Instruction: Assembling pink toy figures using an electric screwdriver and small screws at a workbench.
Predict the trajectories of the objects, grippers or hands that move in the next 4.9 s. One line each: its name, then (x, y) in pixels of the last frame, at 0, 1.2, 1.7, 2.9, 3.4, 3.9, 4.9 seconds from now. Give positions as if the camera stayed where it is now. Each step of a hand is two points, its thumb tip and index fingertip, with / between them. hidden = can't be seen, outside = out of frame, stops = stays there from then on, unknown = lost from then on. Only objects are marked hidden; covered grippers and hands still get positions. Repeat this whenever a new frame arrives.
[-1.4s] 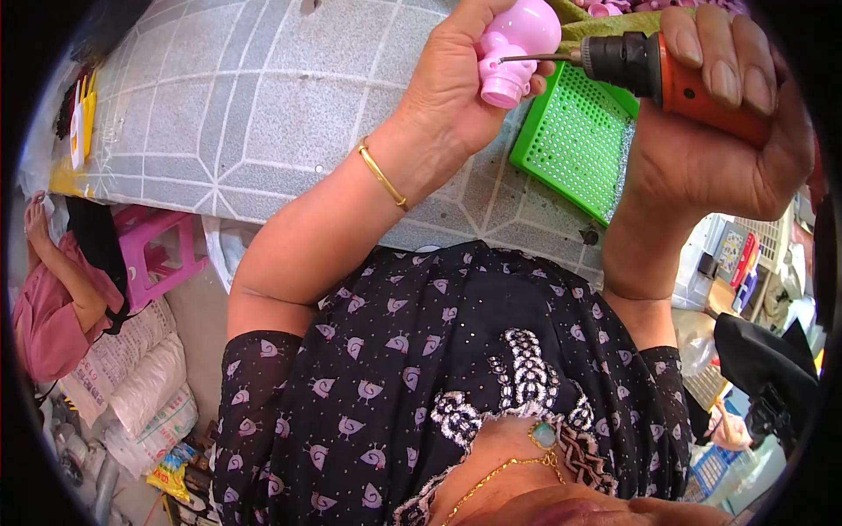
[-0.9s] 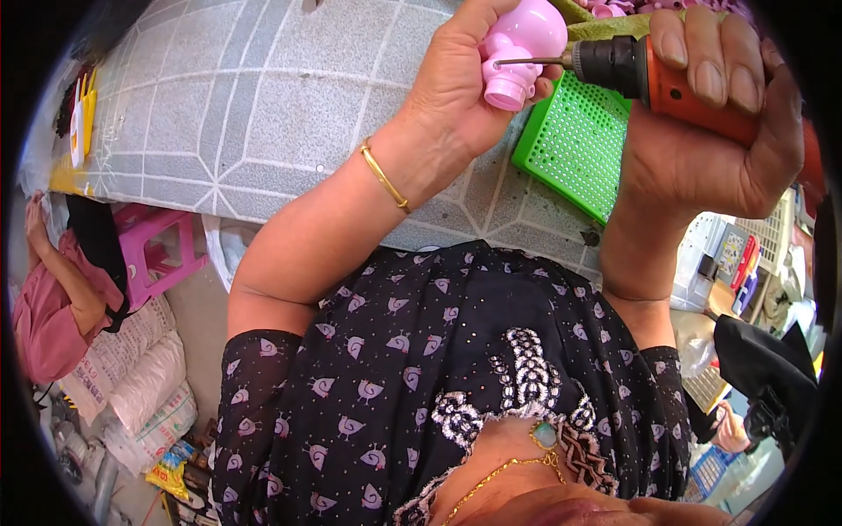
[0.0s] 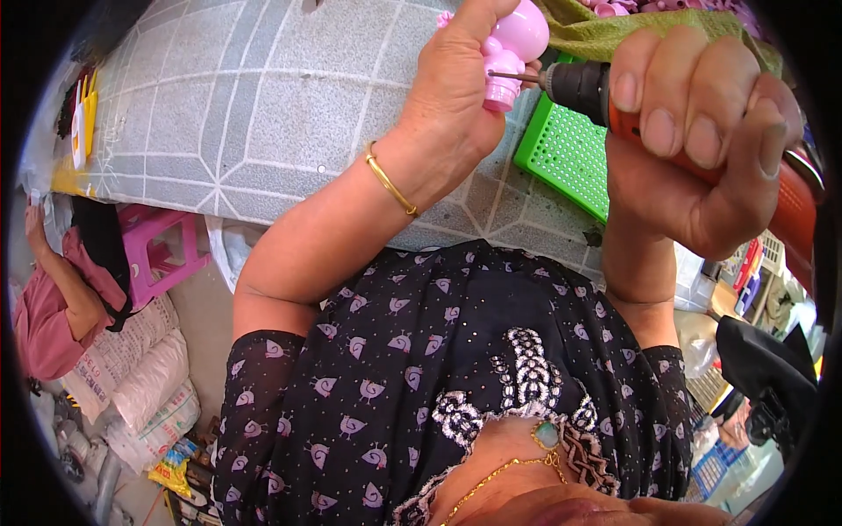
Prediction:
pink toy figure: (510, 47) (577, 29) (666, 128) (598, 142) (599, 132) (598, 135) (605, 124)
orange electric screwdriver: (671, 125) (781, 353) stops
left hand: outside/(516, 8) (601, 74)/outside (696, 170)/(659, 34) (561, 56)/(618, 54) (565, 46)/(612, 43) (547, 43)/(602, 45) (523, 13)/(607, 46)
right hand: (777, 133)/(742, 167) (716, 166)/(746, 169) (613, 194)/(725, 158) (593, 193)/(570, 144) (594, 188)/(568, 137) (596, 194)/(566, 146) (609, 190)/(576, 153)

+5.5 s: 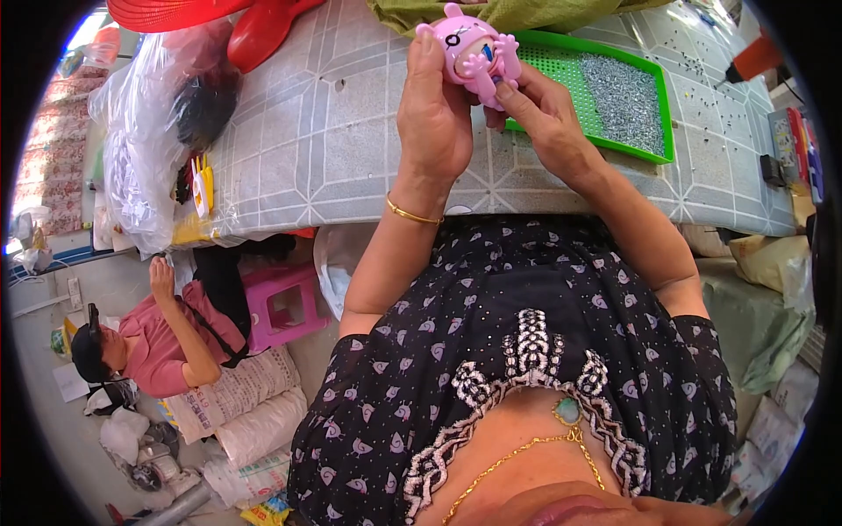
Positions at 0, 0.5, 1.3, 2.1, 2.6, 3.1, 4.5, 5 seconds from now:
pink toy figure: (471, 55) (466, 47) (480, 41) (478, 45) (464, 61) (451, 63) (449, 73) (448, 61)
left hand: (403, 39)/(461, 23) (520, 102)/(483, 48) (523, 93)/(497, 47) (508, 96)/(470, 39) (428, 59)/(440, 38) (391, 58)/(435, 32) (410, 85)/(440, 27) (397, 47)/(430, 33)
right hand: (497, 85)/(477, 85) (499, 76)/(475, 64) (513, 71)/(486, 65) (504, 79)/(486, 67) (487, 93)/(492, 58) (487, 100)/(492, 59) (495, 106)/(488, 78) (489, 100)/(498, 64)

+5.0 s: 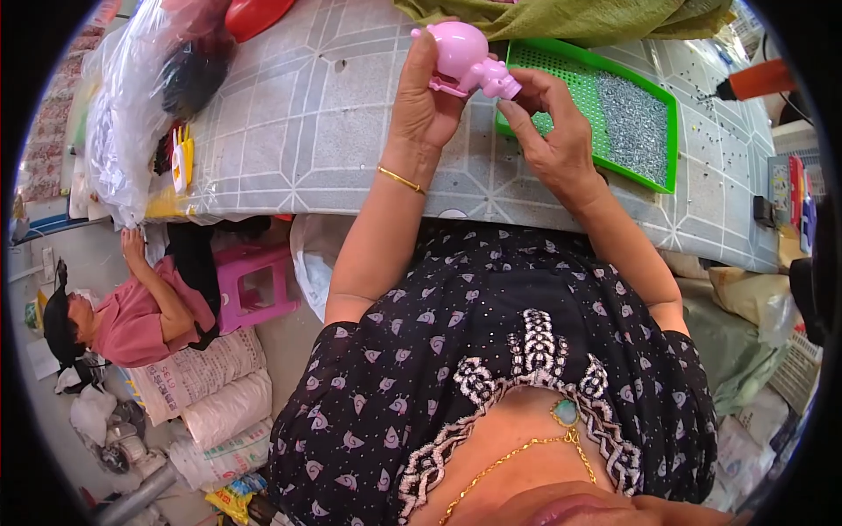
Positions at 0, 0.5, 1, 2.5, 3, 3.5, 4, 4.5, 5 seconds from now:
pink toy figure: (466, 59) (476, 49) (496, 48) (498, 49) (508, 47) (514, 48) (501, 54) (494, 55) (500, 62)
left hand: (415, 36)/(450, 26) (428, 34)/(456, 26) (504, 74)/(469, 16) (522, 109)/(470, 6) (527, 119)/(473, 7) (525, 107)/(477, 8) (465, 49)/(477, 25) (447, 51)/(472, 28) (466, 61)/(477, 29)
right hand: (504, 107)/(518, 71) (526, 79)/(514, 64) (513, 85)/(504, 71) (521, 86)/(512, 73) (525, 81)/(516, 69) (533, 80)/(518, 70) (512, 85)/(499, 74) (507, 89)/(491, 84) (510, 95)/(495, 89)

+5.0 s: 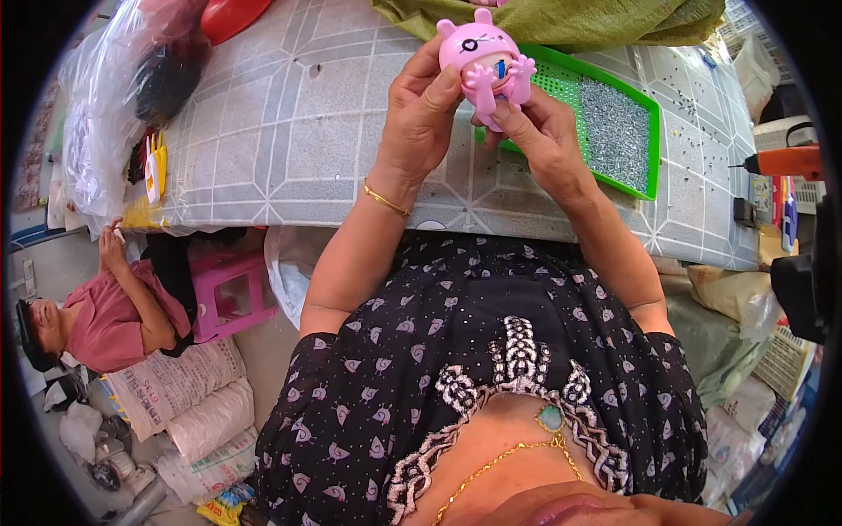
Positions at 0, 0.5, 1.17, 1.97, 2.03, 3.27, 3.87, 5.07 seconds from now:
pink toy figure: (485, 70) (484, 62) (501, 64) (485, 62) (484, 61) (504, 51) (500, 48) (453, 63)
left hand: (451, 69)/(463, 35) (425, 45)/(469, 43) (438, 55)/(486, 34) (425, 51)/(475, 35) (424, 48)/(472, 33) (421, 45)/(488, 39) (457, 57)/(489, 48) (407, 50)/(444, 27)
right hand: (495, 104)/(479, 98) (494, 93)/(471, 87) (538, 97)/(517, 79) (503, 98)/(484, 87) (502, 98)/(484, 87) (517, 86)/(488, 77) (519, 82)/(490, 74) (504, 105)/(502, 72)

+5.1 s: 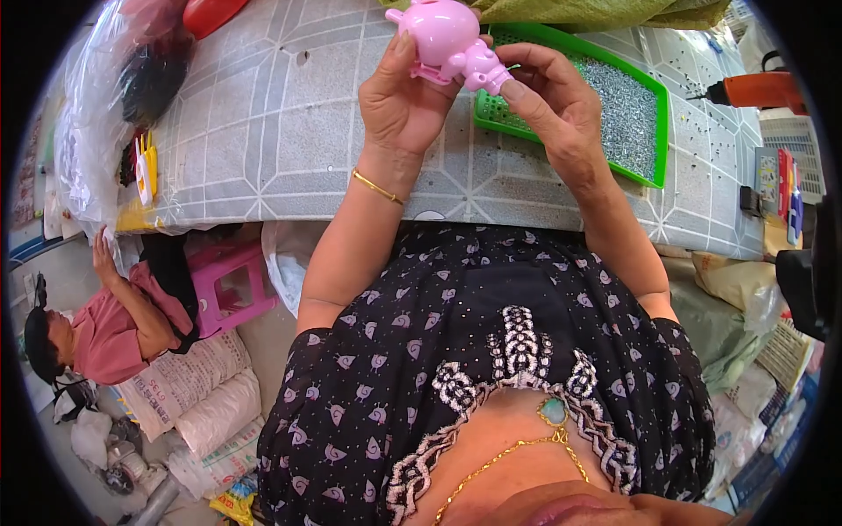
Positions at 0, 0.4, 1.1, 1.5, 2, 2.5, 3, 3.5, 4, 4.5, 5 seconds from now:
pink toy figure: (447, 43) (442, 50) (444, 53) (449, 60) (446, 62) (454, 50) (434, 50) (431, 39) (434, 29) (430, 33) (423, 30)
left hand: (395, 31)/(436, 6) (391, 35)/outside (384, 38)/(444, 13) (408, 65)/(442, 9) (403, 72)/(443, 9) (387, 24)/(459, 1) (401, 23)/(420, 18) (350, 29)/outside (360, 22)/outside (356, 22)/outside (353, 26)/(412, 7)
right hand: (505, 88)/(501, 52) (481, 103)/(487, 65) (476, 107)/(486, 75) (476, 109)/(486, 78) (469, 121)/(487, 78) (503, 83)/(488, 66) (481, 74)/(457, 80) (457, 68)/(450, 52) (454, 64)/(445, 54) (451, 63)/(437, 55) (452, 64)/(437, 56)

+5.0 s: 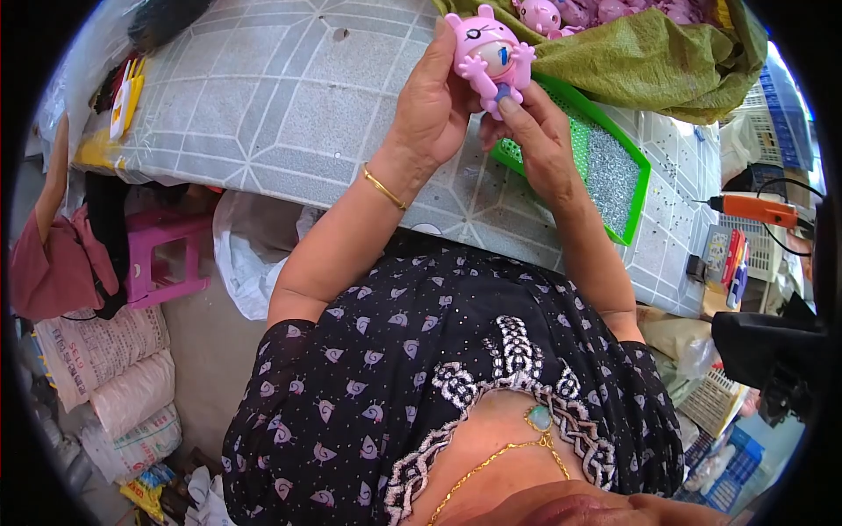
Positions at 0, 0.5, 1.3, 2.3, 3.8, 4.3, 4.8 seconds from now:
pink toy figure: (491, 58) (494, 57) (484, 50) outside hidden hidden hidden
right hand: (506, 98)/(488, 85) (509, 88)/(486, 79) (503, 90)/(482, 73) outside unknown

